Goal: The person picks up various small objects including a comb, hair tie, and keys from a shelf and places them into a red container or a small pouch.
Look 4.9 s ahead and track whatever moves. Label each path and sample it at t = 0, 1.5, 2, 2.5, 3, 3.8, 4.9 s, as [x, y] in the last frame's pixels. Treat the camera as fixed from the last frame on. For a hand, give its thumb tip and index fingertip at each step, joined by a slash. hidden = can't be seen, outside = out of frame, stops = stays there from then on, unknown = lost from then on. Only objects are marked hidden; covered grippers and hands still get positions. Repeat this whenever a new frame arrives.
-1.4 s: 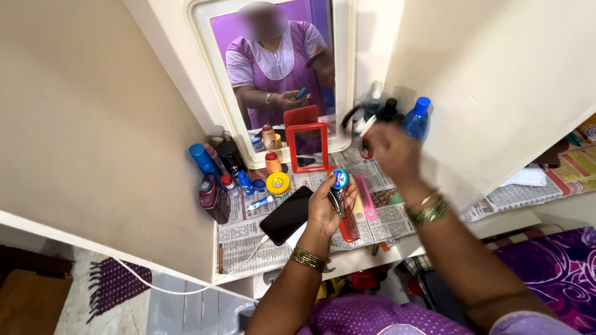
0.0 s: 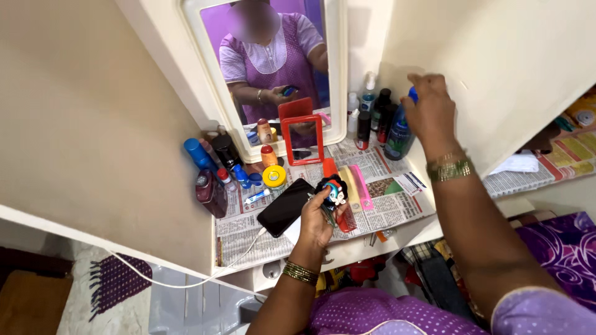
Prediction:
small round blue balm tin: [333, 191] [279, 176] [272, 175] stops
bunch of hair ties and clips with white flower: [333, 195] [302, 225] [298, 228] [292, 230] [288, 234] [282, 230] [277, 233]
small white and blue tube: [258, 196] [258, 196] [258, 196] [258, 196] [258, 196] [249, 201] [226, 194]
left hand: [327, 188]/[334, 187] [285, 204]/[295, 218] [281, 210]/[290, 224] [272, 212]/[283, 225] [268, 216]/[279, 229] [263, 214]/[274, 226] [259, 217]/[270, 229]
right hand: [402, 101]/[408, 79] [285, 171]/[287, 166] [276, 170]/[280, 169] [254, 182]/[246, 176] [249, 174]/[251, 169] [255, 198]/[245, 193] [231, 198]/[224, 186]

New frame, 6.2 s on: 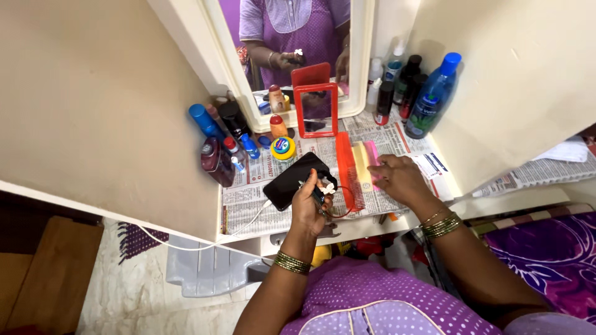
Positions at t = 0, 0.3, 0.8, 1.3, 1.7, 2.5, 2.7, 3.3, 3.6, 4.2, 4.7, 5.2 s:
bunch of hair ties and clips with white flower: [325, 190] [328, 192] [327, 190] [327, 191] [329, 192] [333, 193] [336, 193] [336, 193] [335, 194] [327, 199] [320, 202] [321, 201]
pink comb: [374, 162] [380, 163] [381, 148] [383, 147] [385, 146] [385, 158] [386, 159] [375, 166] [369, 149] hidden hidden hidden
left hand: [310, 170]/[317, 185] [314, 173]/[321, 188] [312, 174]/[319, 189] [311, 174]/[319, 189] [313, 173]/[320, 189] [317, 174]/[324, 190] [319, 174]/[327, 190] [321, 174]/[328, 191] [319, 175]/[326, 190] [310, 182]/[317, 197] [303, 186]/[311, 199] [305, 183]/[312, 199]
right hand: [375, 184]/[372, 170] [384, 182]/[379, 168] [374, 174]/[368, 166] [381, 172]/[380, 161] [371, 178]/[372, 164] [383, 163]/[391, 147] [385, 166]/[393, 144] [371, 172]/[379, 154] [344, 173]/[347, 153] [338, 136]/[345, 114] [331, 120]/[335, 115] [332, 128]/[328, 112]

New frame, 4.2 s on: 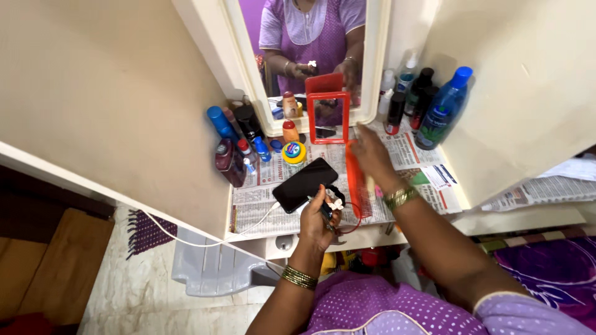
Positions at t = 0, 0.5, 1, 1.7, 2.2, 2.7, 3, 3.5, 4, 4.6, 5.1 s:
small red-framed mirror: [329, 118] [327, 122] [325, 129] stops
black and red spray can: [395, 113] [395, 113] [395, 113] [395, 113] [395, 113] [394, 120] [395, 124] [395, 130] [400, 128] stops
right hand: [348, 144]/[354, 123] [341, 128]/[345, 124] [342, 136]/[338, 121] [341, 139]/[339, 128] [350, 140]/[354, 123] [389, 109]/[387, 93] [395, 117]/[391, 103] [389, 119]/[391, 102] [392, 98]/[397, 87] [398, 95]/[401, 92] [389, 93]/[399, 87]

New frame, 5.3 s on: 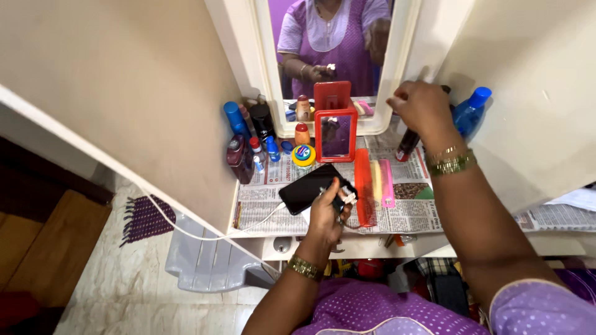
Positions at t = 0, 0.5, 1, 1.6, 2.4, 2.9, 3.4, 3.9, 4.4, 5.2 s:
bunch of hair ties and clips with white flower: [346, 197] [358, 205] [354, 229] [306, 293] outside outside outside outside outside [335, 321]
left hand: [333, 179]/[338, 196] [348, 184]/[354, 196] [340, 214]/[349, 222] [296, 282]/[303, 279] outside outside outside outside outside [332, 307]/[337, 314]
right hand: [389, 101]/[397, 98] [355, 180]/[350, 181] [365, 206]/[348, 215] [391, 261]/[368, 254] outside outside outside outside outside [339, 321]/[340, 309]

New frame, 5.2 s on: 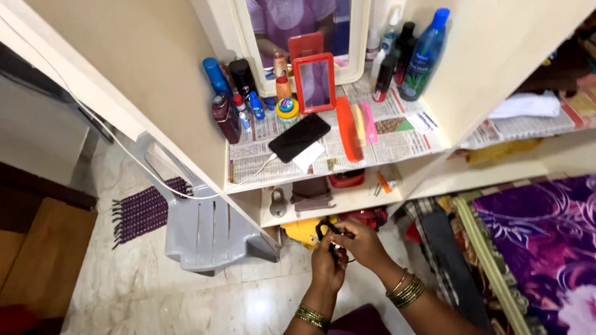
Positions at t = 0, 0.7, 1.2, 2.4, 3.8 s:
bunch of hair ties and clips with white flower: [332, 238] [342, 206] [336, 199] [341, 191] hidden
left hand: [328, 228]/[334, 234] [338, 201]/[342, 206] [331, 193]/[332, 203] [337, 186]/[341, 189] [338, 188]/[340, 189]
right hand: [335, 235]/[335, 227] [379, 166]/[377, 156] [375, 169]/[376, 158] [345, 190]/[344, 193] [347, 185]/[346, 185]

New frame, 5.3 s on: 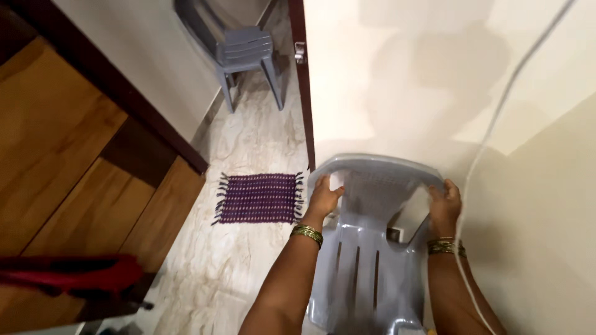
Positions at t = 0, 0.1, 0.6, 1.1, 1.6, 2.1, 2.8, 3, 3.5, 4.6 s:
gray plastic chair: [363, 256] [362, 254] [360, 266] [347, 328] outside outside outside outside outside outside
left hand: [344, 187]/[328, 173] [341, 183]/[324, 167] [332, 191]/[320, 185] [311, 258]/[303, 253] outside outside outside outside outside unknown
right hand: [432, 186]/[443, 179] [431, 186]/[448, 179] [421, 201]/[432, 194] [388, 253]/[393, 240] outside outside outside outside outside outside

